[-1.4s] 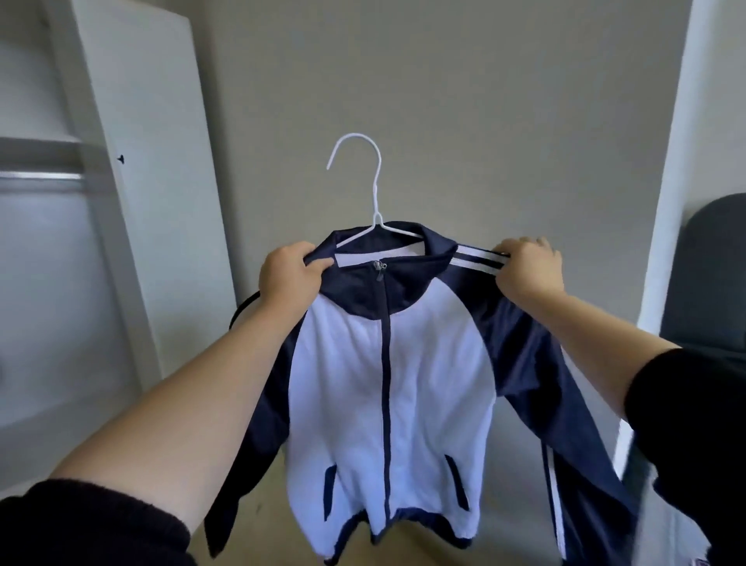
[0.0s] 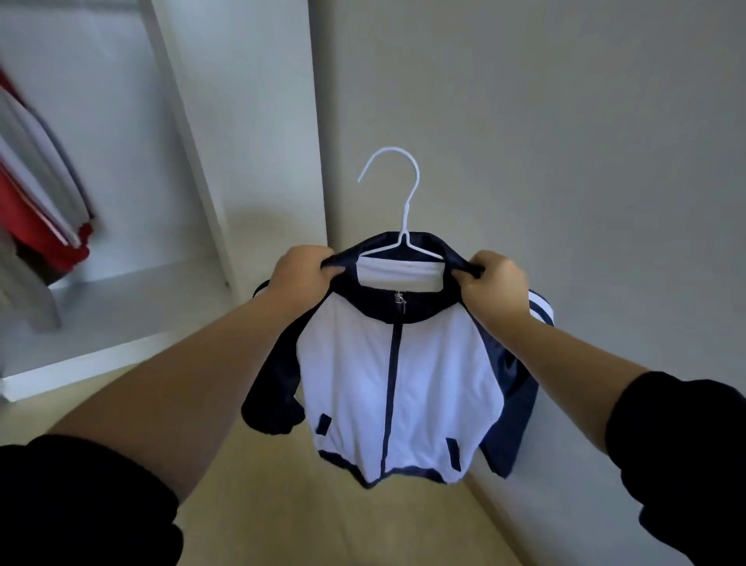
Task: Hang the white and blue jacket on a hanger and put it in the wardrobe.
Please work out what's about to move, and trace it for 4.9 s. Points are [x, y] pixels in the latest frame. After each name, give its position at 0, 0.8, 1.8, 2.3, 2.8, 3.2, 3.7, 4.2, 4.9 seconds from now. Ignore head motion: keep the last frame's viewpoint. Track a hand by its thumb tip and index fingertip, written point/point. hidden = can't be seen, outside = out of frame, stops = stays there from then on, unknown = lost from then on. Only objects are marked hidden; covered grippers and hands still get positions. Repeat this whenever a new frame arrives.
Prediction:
white and navy zip jacket on a white hanger: [396, 368] [129, 258] [81, 193] [127, 161] [94, 159] [66, 137] [84, 159] [71, 162] [55, 153]
left hand: [335, 264]/[328, 278] outside outside outside outside outside outside outside outside
right hand: [460, 270]/[469, 278] outside outside outside [15, 8]/outside outside outside [4, 56]/[5, 61] [7, 30]/[34, 10]

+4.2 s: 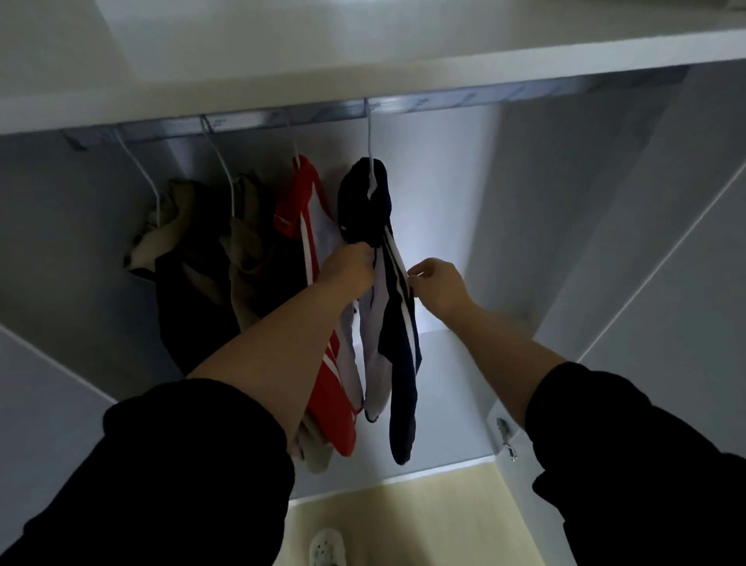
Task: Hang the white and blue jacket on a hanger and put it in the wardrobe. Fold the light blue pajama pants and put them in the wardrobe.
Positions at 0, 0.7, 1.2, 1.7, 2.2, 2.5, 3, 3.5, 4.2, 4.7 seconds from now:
white and navy zip jacket on a white hanger: [388, 321] [370, 305] [370, 305] hidden hidden hidden hidden hidden hidden hidden
left hand: [363, 260]/[371, 269] [600, 513]/[593, 418] unknown
right hand: [415, 278]/[409, 278] [676, 508]/[729, 447] unknown

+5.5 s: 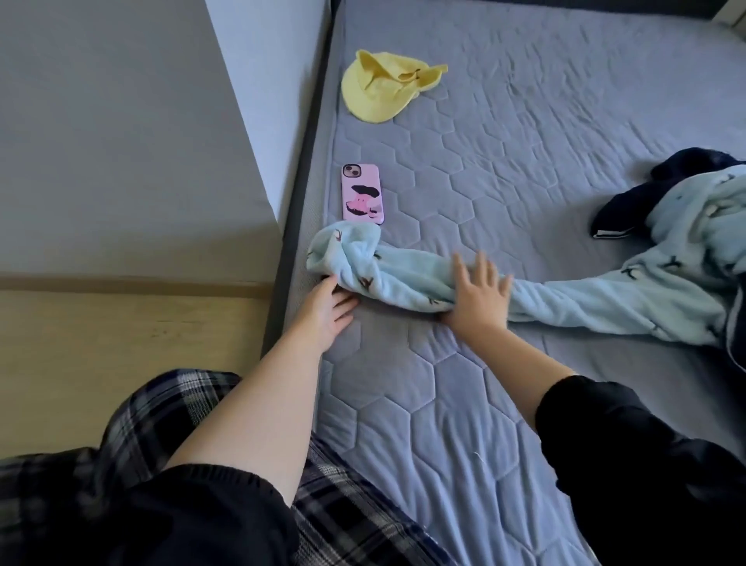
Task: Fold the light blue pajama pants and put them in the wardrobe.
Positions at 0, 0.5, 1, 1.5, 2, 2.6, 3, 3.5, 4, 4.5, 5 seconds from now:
light blue patterned pajama pants: [606, 298] [594, 271] [528, 277] [505, 274] [448, 267] [419, 286] [418, 268] [402, 257] [422, 264] [418, 266] [436, 266]
left hand: [341, 272]/[352, 275] [319, 239]/[334, 231] [247, 249]/[278, 243] [276, 253]/[229, 242] [275, 243]/[277, 232] [331, 260]/[323, 247] [358, 351]/[358, 311] [250, 282]/[248, 280] [385, 326]/[362, 296] [353, 280]/[344, 293] [307, 249]/[291, 255]
right hand: [448, 307]/[458, 256] [426, 257]/[416, 246] [345, 275]/[369, 213] [436, 272]/[435, 267] [341, 297]/[357, 226] [455, 179]/[441, 159] [410, 331]/[417, 278] [422, 254]/[425, 219] [422, 304]/[405, 305] [414, 258]/[413, 255] [348, 252]/[353, 267]

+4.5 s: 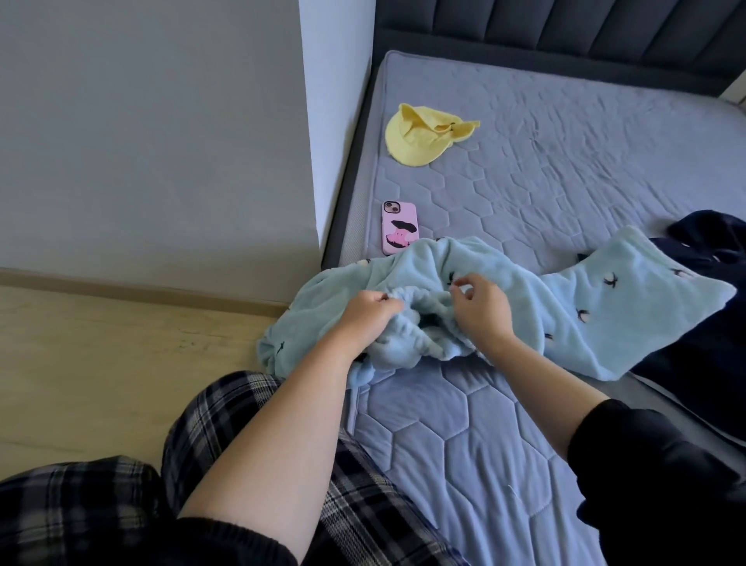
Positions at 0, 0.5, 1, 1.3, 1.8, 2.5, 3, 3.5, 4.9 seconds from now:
light blue patterned pajama pants: [455, 298] [479, 300] outside hidden hidden hidden hidden hidden hidden
left hand: [399, 305]/[393, 317] [367, 274]/[354, 278] unknown
right hand: [454, 290]/[453, 287] [398, 279]/[403, 293] outside unknown

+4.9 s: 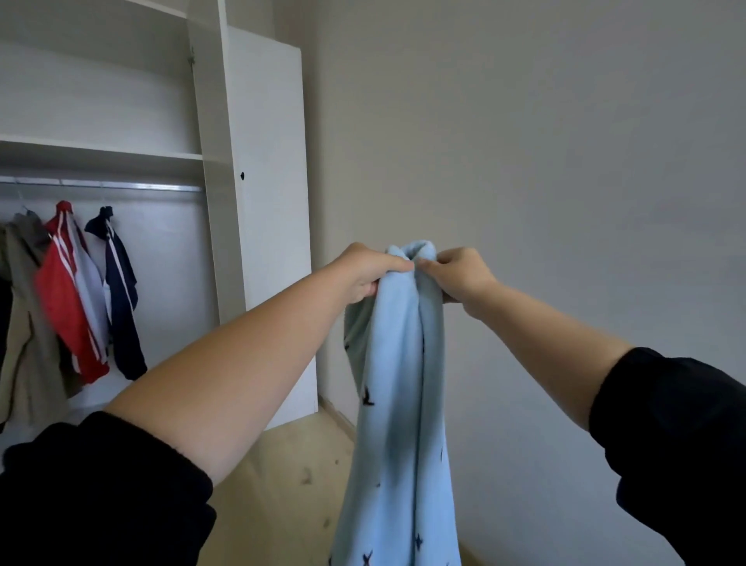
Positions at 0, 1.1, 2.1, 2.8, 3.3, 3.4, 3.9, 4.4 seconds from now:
light blue patterned pajama pants: [400, 426] [381, 434] [437, 459] [647, 433] outside outside outside outside
left hand: [410, 268]/[400, 266] [394, 283]/[378, 275] [441, 299]/[445, 312] [537, 242]/[556, 247] outside outside outside outside
right hand: [421, 263]/[425, 277] [403, 326]/[411, 314] [458, 409]/[443, 399] [715, 321]/[727, 334] unknown

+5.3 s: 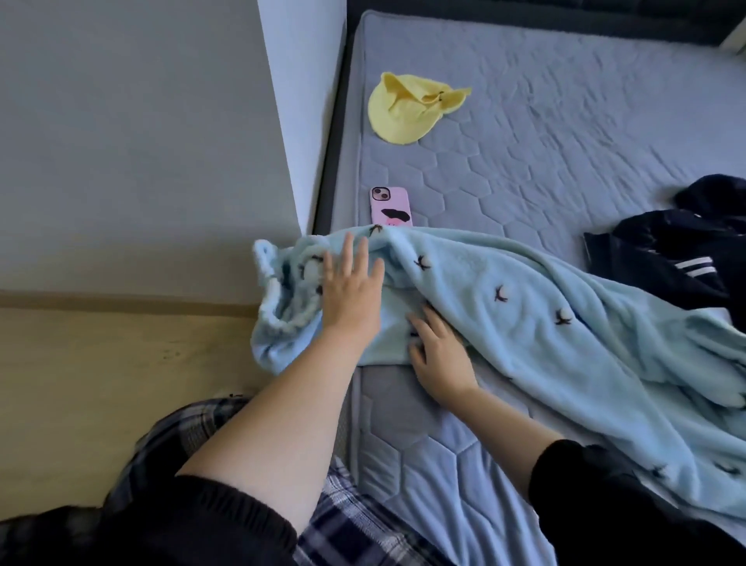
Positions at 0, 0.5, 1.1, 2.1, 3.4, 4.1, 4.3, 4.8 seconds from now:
light blue patterned pajama pants: [490, 315] [506, 307] [514, 313] [540, 332] [509, 287] [503, 252] [496, 259] [498, 257]
left hand: [365, 294]/[377, 250] [412, 344]/[423, 285] [454, 302]/[449, 304] [518, 277]/[512, 287] [478, 297]/[481, 263] [468, 195]/[466, 182] [473, 272]/[475, 228] [462, 301]/[462, 299]
right hand: [414, 342]/[414, 315] [468, 322]/[490, 268] [571, 311]/[582, 303] [682, 324]/[668, 318] [572, 288]/[595, 256] [621, 223]/[619, 207] [549, 253]/[583, 206] [614, 267]/[609, 263]

